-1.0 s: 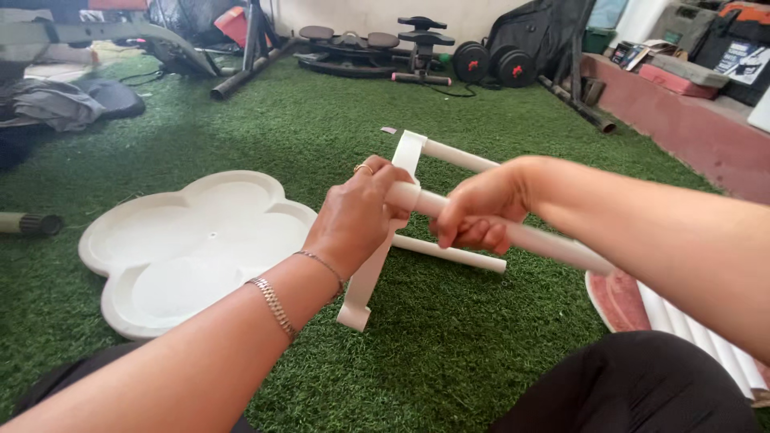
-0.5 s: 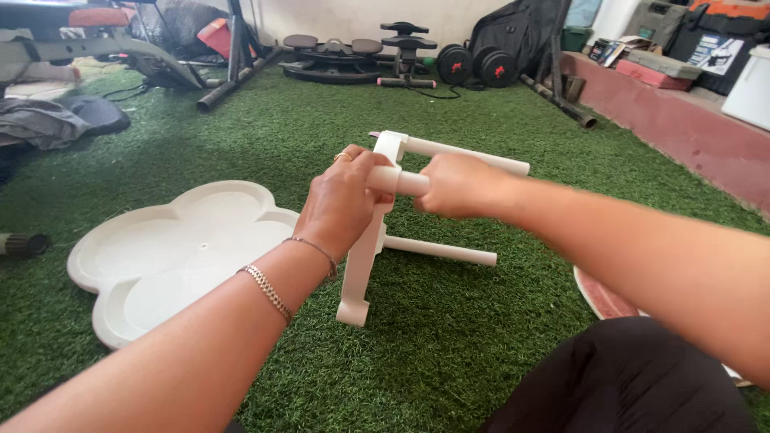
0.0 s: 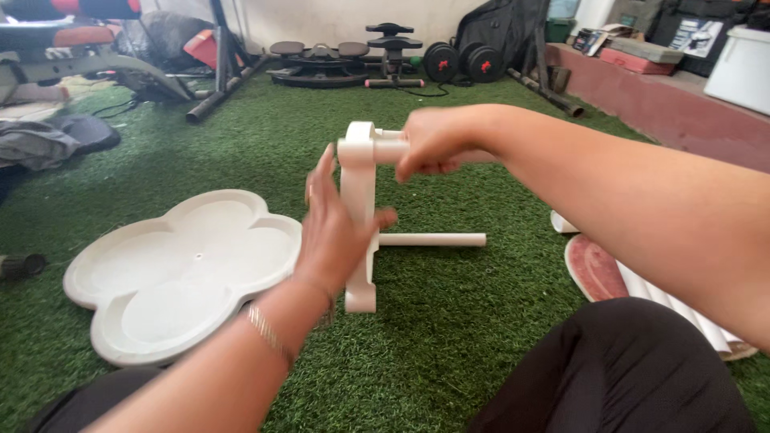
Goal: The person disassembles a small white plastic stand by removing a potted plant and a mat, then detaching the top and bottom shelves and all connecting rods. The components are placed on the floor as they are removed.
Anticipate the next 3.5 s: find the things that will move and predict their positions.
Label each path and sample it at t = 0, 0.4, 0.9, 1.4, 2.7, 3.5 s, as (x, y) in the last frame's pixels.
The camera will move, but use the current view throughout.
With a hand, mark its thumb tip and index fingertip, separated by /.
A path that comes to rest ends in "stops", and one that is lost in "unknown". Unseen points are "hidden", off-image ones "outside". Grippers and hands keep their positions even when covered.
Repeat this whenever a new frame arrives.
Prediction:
white plastic shelf with attached rods: (359, 216) (348, 151) (345, 190) (347, 230) (339, 227) (332, 228)
white plastic rod: (457, 153) (442, 63) (445, 84) (412, 139) stops
white plastic rod: hidden hidden hidden hidden (563, 170) (475, 171)
left hand: (392, 212)/(327, 143) (369, 200)/(327, 146) (357, 164)/(310, 136) (373, 173)/(337, 132) (353, 195)/(352, 162) (346, 194)/(342, 163)
right hand: (405, 179)/(417, 174) (390, 87)/(407, 67) (370, 100)/(362, 76) (616, 223)/(625, 214) (604, 178)/(569, 196) (488, 181)/(479, 178)

